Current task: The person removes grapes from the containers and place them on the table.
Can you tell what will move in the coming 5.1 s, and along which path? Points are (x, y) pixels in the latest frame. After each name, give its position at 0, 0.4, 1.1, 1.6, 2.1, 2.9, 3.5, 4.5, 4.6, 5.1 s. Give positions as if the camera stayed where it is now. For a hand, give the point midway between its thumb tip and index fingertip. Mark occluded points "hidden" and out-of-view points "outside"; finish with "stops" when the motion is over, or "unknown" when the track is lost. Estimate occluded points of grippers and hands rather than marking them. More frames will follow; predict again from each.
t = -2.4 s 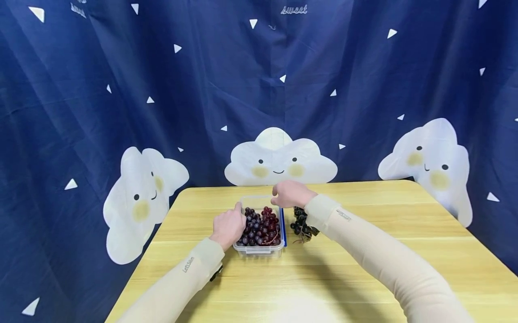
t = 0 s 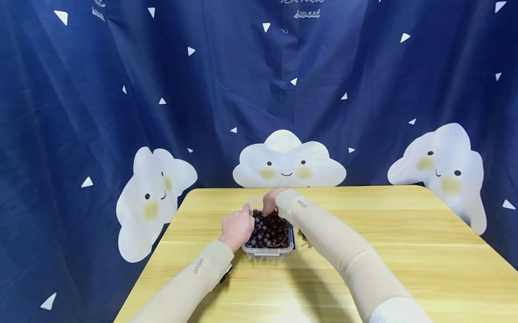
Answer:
right hand: (265, 214) (263, 214) (270, 218) (270, 211) (271, 215) (272, 213) (273, 210) stops

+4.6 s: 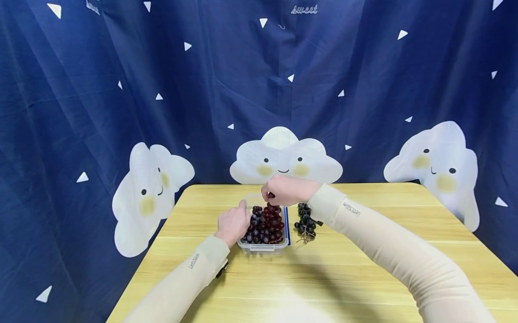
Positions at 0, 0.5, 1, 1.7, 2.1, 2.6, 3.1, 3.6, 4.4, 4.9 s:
bunch of red grapes: (274, 222) (276, 223) (276, 222) (276, 218) (276, 215) (277, 211) (279, 204) (286, 199) (310, 204) (324, 207)
right hand: (268, 203) (270, 206) (273, 206) (274, 200) (275, 198) (278, 193) (280, 186) (288, 180) (315, 183) (329, 187)

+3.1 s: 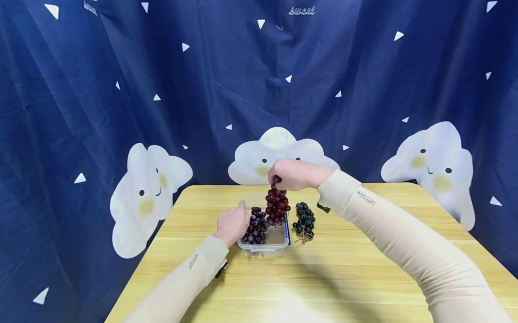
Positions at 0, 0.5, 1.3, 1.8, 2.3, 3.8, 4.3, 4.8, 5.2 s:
bunch of red grapes: (278, 204) (284, 199) (308, 204) (322, 206) (331, 212) (341, 217) (342, 213) (340, 210) (336, 210)
right hand: (278, 186) (286, 180) (313, 183) (327, 187) (336, 193) (343, 198) (340, 192) (334, 188) (328, 188)

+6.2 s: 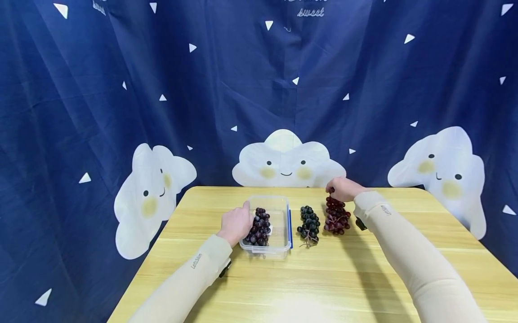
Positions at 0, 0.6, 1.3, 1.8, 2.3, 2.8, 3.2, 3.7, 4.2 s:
right hand: (328, 195) (330, 199) (329, 201) (324, 208) (324, 222) (323, 222) (324, 226) (327, 231) (330, 232)

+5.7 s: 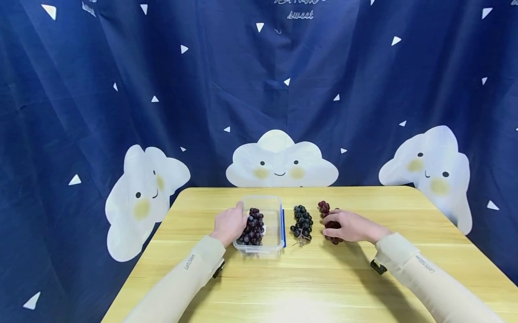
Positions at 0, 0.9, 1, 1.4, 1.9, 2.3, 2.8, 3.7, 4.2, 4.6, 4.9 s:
right hand: (322, 228) (325, 217) (323, 217) (319, 221) (321, 221) (320, 219) (323, 208) (324, 205) (318, 218) (321, 224) (323, 223)

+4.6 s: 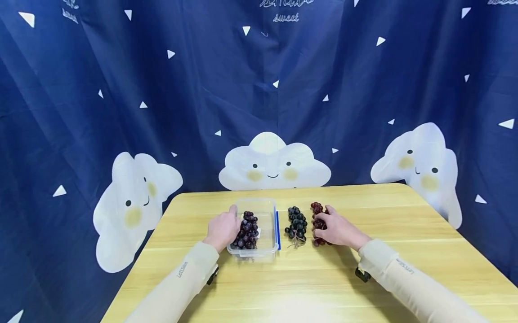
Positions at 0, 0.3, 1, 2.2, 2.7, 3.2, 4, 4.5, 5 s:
right hand: (314, 225) (316, 224) (321, 222) (316, 221) (317, 219) (312, 210) (299, 203) (282, 202) (268, 204)

